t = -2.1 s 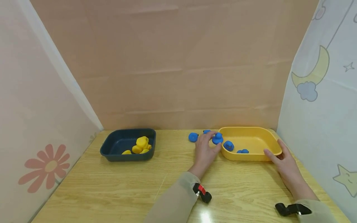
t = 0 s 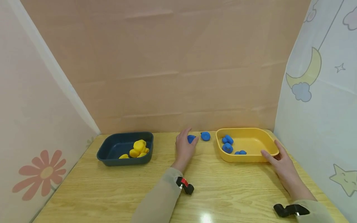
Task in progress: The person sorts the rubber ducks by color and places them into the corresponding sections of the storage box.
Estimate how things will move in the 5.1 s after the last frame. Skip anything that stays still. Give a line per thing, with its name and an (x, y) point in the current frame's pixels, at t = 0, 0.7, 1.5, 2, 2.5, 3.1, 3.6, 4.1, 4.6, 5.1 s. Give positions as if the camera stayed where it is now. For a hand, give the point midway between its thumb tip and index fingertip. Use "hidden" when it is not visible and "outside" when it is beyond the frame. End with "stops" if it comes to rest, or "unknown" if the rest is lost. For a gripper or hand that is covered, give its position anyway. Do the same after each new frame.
blue rubber duck: (191, 139) (191, 138) (191, 139) (191, 141) (191, 138) (201, 136) (219, 136) (232, 142) (233, 152) (233, 152)
left hand: (198, 133) (193, 136) (193, 139) (193, 141) (193, 140) (203, 137) (221, 137) (235, 142) (232, 139) (216, 131)

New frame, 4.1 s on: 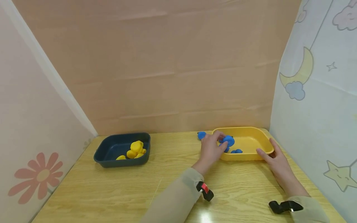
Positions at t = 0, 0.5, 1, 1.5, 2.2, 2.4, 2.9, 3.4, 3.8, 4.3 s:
blue rubber duck: (228, 141) (229, 151) stops
blue rubber duck: (202, 135) (202, 135) (202, 135) (202, 135) (202, 135) (202, 136) (203, 135) (203, 137) (202, 138) (210, 132)
left hand: (230, 141) (228, 138) (212, 130) (204, 130) (204, 133) (204, 133) (205, 134) (205, 136) (205, 137) (213, 131)

